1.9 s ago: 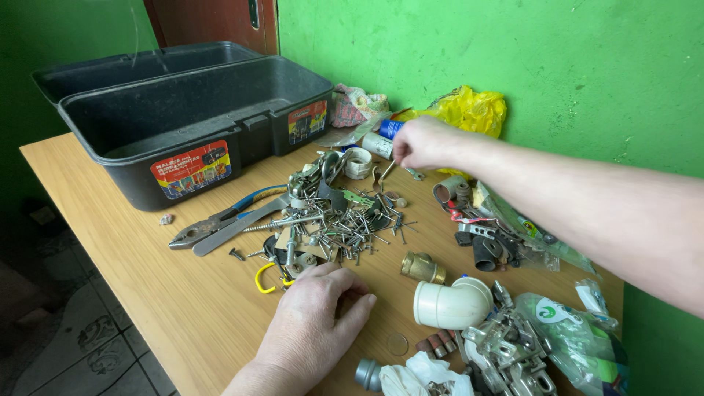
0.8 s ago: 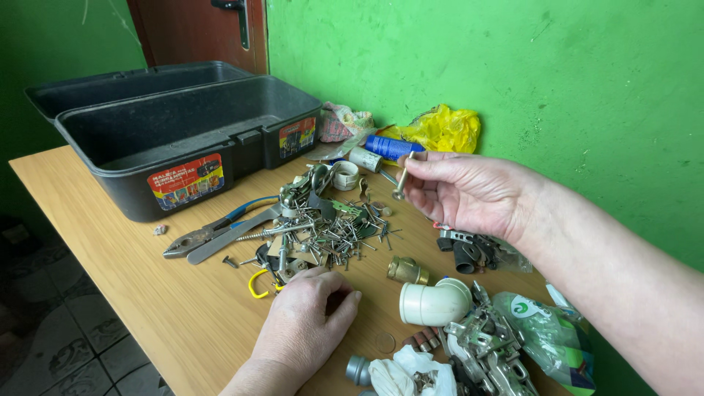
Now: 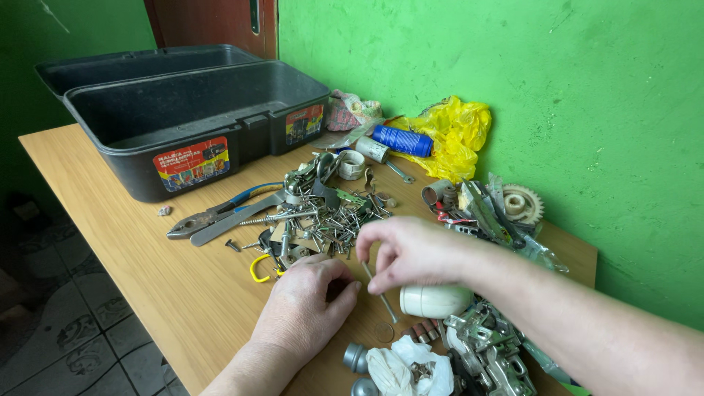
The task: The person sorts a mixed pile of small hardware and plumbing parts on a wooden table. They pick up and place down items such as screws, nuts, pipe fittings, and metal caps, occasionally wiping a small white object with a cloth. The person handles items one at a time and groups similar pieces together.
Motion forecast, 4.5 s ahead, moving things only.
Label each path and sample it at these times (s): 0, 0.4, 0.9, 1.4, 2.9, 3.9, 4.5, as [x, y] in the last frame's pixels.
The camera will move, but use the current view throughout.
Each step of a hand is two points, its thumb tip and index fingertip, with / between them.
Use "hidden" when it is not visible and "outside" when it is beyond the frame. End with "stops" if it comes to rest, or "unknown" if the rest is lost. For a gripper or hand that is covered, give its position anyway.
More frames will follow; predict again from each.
long metal bolt: [381, 293] [387, 320] [379, 317] stops
dark flat metal strip: [323, 171] [323, 171] [323, 171] hidden [347, 135] [443, 200] [446, 225]
left hand: [354, 290]/[347, 283] [344, 296]/[351, 285] [339, 301]/[348, 298] [342, 302]/[349, 299] [341, 300]/[350, 297] stops
right hand: [373, 293]/[366, 266] [374, 300]/[373, 282] [356, 205]/[355, 194] [365, 164]/[365, 163] [382, 152]/[374, 145] [467, 209]/[467, 198] [460, 246]/[460, 226]

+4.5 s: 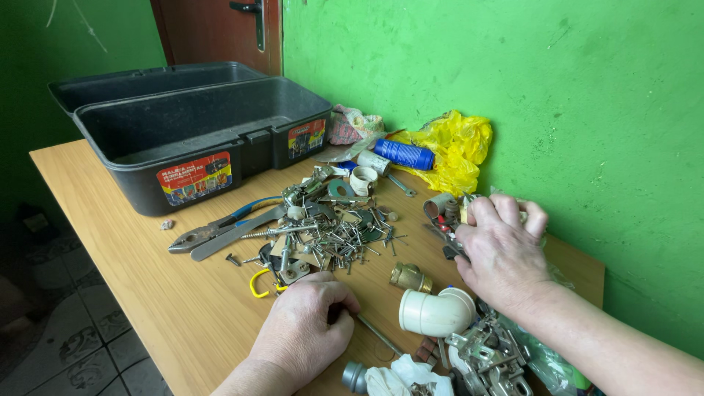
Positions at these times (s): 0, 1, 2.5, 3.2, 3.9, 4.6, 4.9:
white threaded PVC adapter: [363, 180] [363, 180] [363, 180] [352, 154] [419, 199] [367, 309] [369, 330]
left hand: [343, 317]/[351, 308] [345, 318]/[351, 309] [343, 317]/[350, 309] [341, 316]/[348, 308] [344, 311]/[349, 308] [342, 349]/[345, 342] [318, 365]/[332, 353]
right hand: [461, 262]/[460, 242] [456, 252]/[458, 239] [402, 185]/[405, 175] [375, 157]/[374, 148] [439, 199]/[429, 190] [382, 319]/[387, 308] [388, 344]/[387, 323]

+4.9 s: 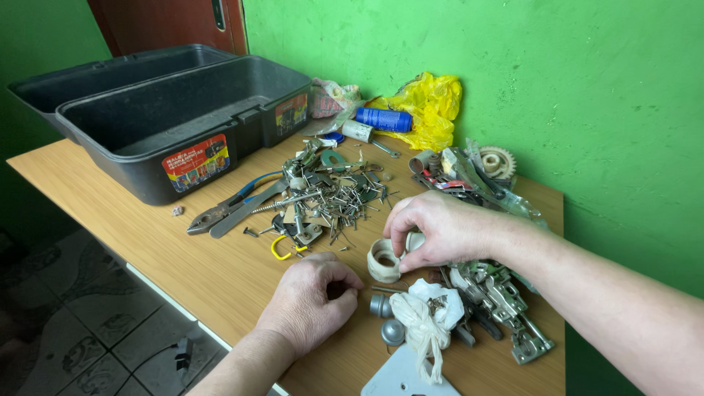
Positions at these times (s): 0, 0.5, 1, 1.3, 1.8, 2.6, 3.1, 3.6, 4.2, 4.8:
metal window latch with cream handles: [340, 172] [340, 172] [333, 167] [329, 139] [329, 129] [361, 150] [354, 136] [354, 159] [360, 163] [365, 152]
left hand: [348, 297]/[356, 287] [350, 280]/[351, 274] [358, 253]/[349, 260] [357, 254]/[348, 261] [358, 257]/[348, 265] [342, 165]/[348, 172] [352, 162]/[347, 157] [353, 146]/[347, 158] [363, 156]/[358, 162] [356, 146]/[365, 155]
right hand: [402, 269]/[398, 254] [356, 161]/[365, 150] [342, 171]/[343, 160] [335, 134]/[337, 132] [346, 107]/[347, 111] [400, 135]/[400, 137] [399, 144]/[396, 150] [381, 135]/[373, 112] [362, 108]/[355, 111] [382, 125]/[368, 132]

